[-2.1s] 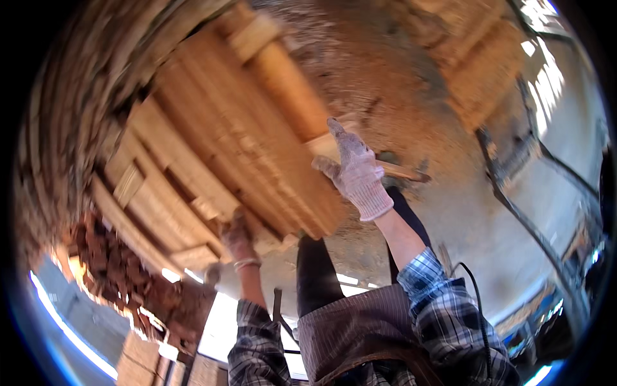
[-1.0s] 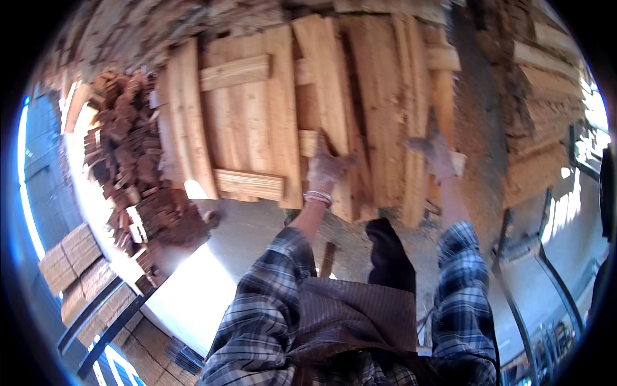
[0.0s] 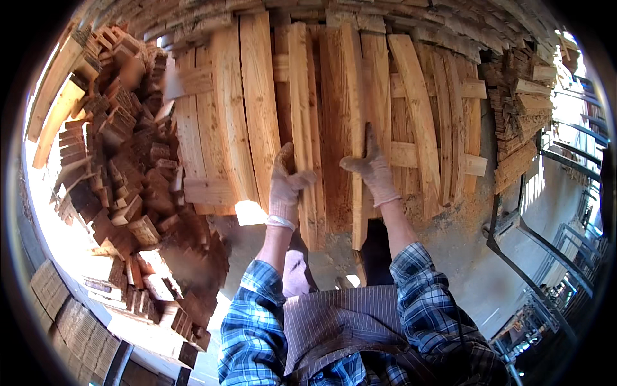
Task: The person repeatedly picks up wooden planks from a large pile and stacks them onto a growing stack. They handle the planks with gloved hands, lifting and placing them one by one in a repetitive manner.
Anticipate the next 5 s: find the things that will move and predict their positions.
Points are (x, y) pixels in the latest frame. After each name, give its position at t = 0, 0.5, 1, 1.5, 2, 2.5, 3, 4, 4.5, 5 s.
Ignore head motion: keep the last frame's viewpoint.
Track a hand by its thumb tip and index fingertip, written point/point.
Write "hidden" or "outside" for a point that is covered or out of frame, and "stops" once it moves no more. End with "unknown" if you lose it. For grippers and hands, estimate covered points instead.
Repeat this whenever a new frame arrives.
narrow reddish wooden plank: (230, 121) (230, 121) (230, 121) (193, 136) (185, 152) (188, 141) (181, 143) (171, 144) (171, 132) (170, 134)
short orange wooden plank: (259, 111) (259, 111) (224, 120) (195, 129) (205, 135) stops
pale knotty wooden plank: (303, 135) (296, 150) (270, 157) (227, 144) (229, 118) stops
wide smooth wooden plank: (328, 130) (309, 149) (308, 163) (247, 141) (252, 116) stops
straight-grained wooden plank: (357, 135) (325, 147) (321, 149) (246, 148) (286, 141) (317, 137) (266, 143) (282, 117) stops
rough sawdust-covered plank: (378, 111) (378, 111) (378, 111) (378, 111) (378, 111) (378, 111) (378, 111) (378, 111) (311, 127) (322, 130)
left hand: (306, 171)/(293, 148) (302, 187)/(295, 169) (295, 216)/(277, 193) (213, 176)/(177, 162) (179, 180)/(179, 176) (185, 161)/(185, 161) (181, 151)/(177, 152) (166, 152)/(170, 148) (169, 146)/(169, 143) (170, 151)/(174, 147)
right hand: (345, 161)/(369, 129) (309, 177)/(323, 152) (326, 173)/(313, 163) (231, 182)/(250, 141) (273, 186)/(300, 141) (303, 188)/(326, 143) (260, 187)/(281, 145) (343, 130)/(356, 111) (321, 138)/(335, 125) (339, 144)/(347, 128)

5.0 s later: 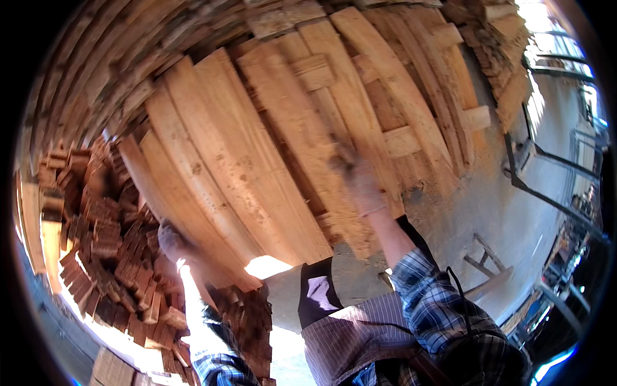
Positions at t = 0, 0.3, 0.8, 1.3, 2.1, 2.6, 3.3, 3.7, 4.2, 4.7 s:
rough sawdust-covered plank: (308, 150) (295, 145) (290, 138) (294, 145) stops
light tapered wooden plank: (407, 96) (407, 96) (407, 96) (407, 96) (326, 289) (334, 250) (335, 294) (319, 260) (300, 273) (210, 101)
flat tan wooden plank: hidden (437, 89) (437, 89) (437, 89) (437, 89) (440, 85) (332, 147) (327, 132) (337, 147) (337, 147)
left hand: (167, 224)/(169, 217) (161, 220)/(166, 216) (165, 221)/(168, 214) (161, 229)/(154, 227) (302, 292)/(308, 271) (268, 269)/(278, 253) (288, 292)/(298, 283) (269, 272)/(271, 261) (283, 269)/(293, 249) (228, 266)/(240, 265)
right hand: (332, 160)/(335, 137) (316, 158)/(318, 137) (313, 137)/(317, 119) (379, 109)/(392, 87) (350, 297)/(329, 272) (446, 113)/(463, 85) (340, 165)/(338, 137) (341, 144)/(331, 119) (353, 288)/(322, 247) (242, 101)/(200, 98)

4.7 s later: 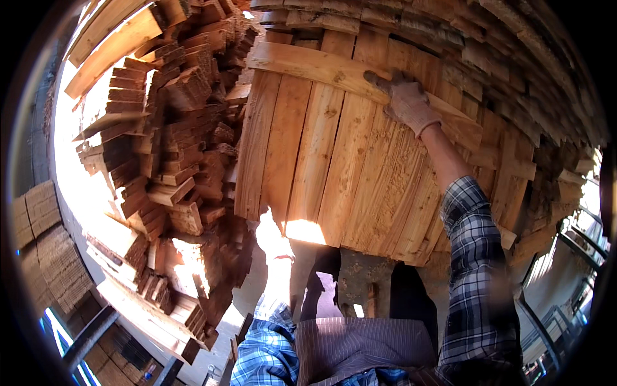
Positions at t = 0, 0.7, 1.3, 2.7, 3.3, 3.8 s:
slim tan wooden plank: (502, 201) (502, 201) (421, 224) (317, 203) (282, 207) (282, 207)
left hand: (264, 210)/(273, 217) (283, 246)/(283, 245) (387, 295)/(380, 284) (261, 312)/(262, 307) (291, 308)/(291, 295) (243, 211)/(258, 207)
right hand: (391, 105)/(370, 76) (477, 190)/(497, 173) (422, 261)/(428, 235) (356, 237)/(344, 215) (302, 210)/(298, 195) (255, 161)/(253, 155)

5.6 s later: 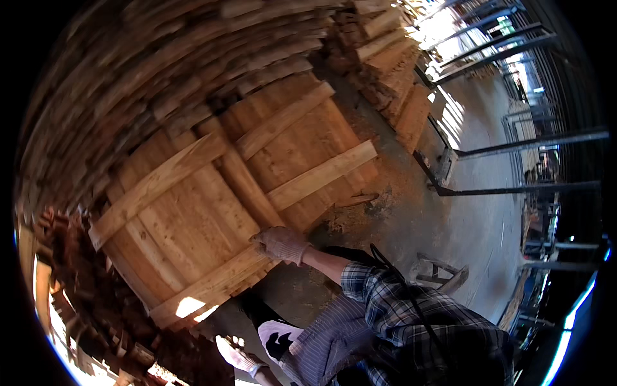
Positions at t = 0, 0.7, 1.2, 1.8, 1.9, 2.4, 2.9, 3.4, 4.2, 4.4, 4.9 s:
metal cart loaded with planks: (405, 96) (405, 96) (405, 96) (456, 91) (473, 97) (463, 112) (478, 126) (490, 144) (509, 143) (510, 145) (515, 151)
left hand: (217, 341)/(220, 336) (254, 228)/(254, 236) (401, 166)/(399, 175) (535, 192)/(536, 182) (535, 195)/(533, 195) (534, 187)/(530, 184) (536, 205)/(535, 203) (538, 221)/(535, 221) (541, 239)/(545, 229) (540, 241)/(544, 230) (535, 239)/(539, 227)
right hand: (257, 247)/(255, 245) (422, 174)/(423, 168) (486, 234)/(483, 229) (503, 208)/(502, 204) (502, 206)/(503, 201) (503, 191)/(501, 188) (506, 208)/(508, 201) (511, 221)/(511, 216) (511, 224)/(509, 220) (511, 225)/(509, 221) (524, 229)/(522, 223)

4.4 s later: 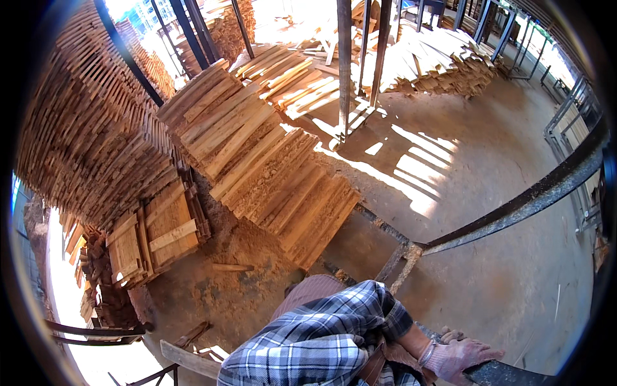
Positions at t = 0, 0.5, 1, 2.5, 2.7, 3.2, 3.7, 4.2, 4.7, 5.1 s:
metal cart loaded with planks: (273, 174) (277, 179) (287, 152) stops
bundle of thin orange planks: hidden hidden (339, 221) (324, 227) (307, 234) (255, 278) (236, 269) (163, 227) (131, 234) (119, 240)
left hand: outside/(500, 355) (462, 375)/(492, 343) (276, 258)/(279, 255) (314, 245)/(311, 242) (299, 260)/(300, 261) (246, 278)/(254, 281) (247, 283)/(243, 283) (168, 250)/(172, 247) (141, 249)/(144, 249) (126, 261)/(130, 264)
right hand: (428, 326)/(432, 316) (448, 343)/(450, 326) (402, 325)/(408, 324) (336, 237)/(336, 247) (321, 258)/(315, 263) (274, 283)/(270, 288) (258, 281)/(254, 277) (180, 237)/(188, 231) (139, 234)/(152, 236) (124, 247)/(129, 243)

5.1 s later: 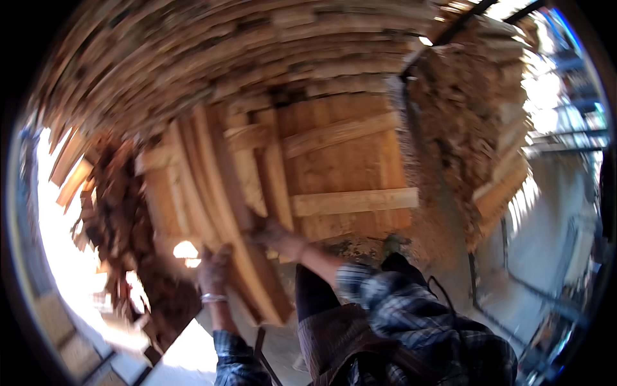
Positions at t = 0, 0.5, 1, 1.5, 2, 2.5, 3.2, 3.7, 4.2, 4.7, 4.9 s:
bundle of thin orange planks: (227, 207) (227, 186) stops
bundle of rough planks: hidden hidden (507, 35) (514, 44) (517, 77) (523, 95) (501, 141) (391, 175) (330, 178) (318, 182) (319, 180)
pale rough-edged wooden plank: hidden hidden hidden hidden hidden hidden hidden hidden (342, 171) (349, 174) (354, 177)
left hand: (229, 243)/(231, 240) (235, 226)/(211, 221) (463, 60)/(431, 39) (477, 37)/(468, 26) (530, 88)/(517, 73) (503, 110)/(490, 120) (509, 173)/(484, 134) (396, 228)/(373, 204) (326, 220)/(320, 211) (313, 222)/(301, 212) (327, 217)/(315, 206)
right hand: (258, 234)/(254, 210) (348, 203)/(355, 181) (491, 77)/(481, 75) (492, 54)/(480, 53) (509, 108)/(502, 106) (539, 128)/(525, 126) (514, 171)/(494, 166) (419, 200)/(401, 193) (400, 168)/(403, 160) (338, 193)/(354, 163) (347, 204)/(357, 176)

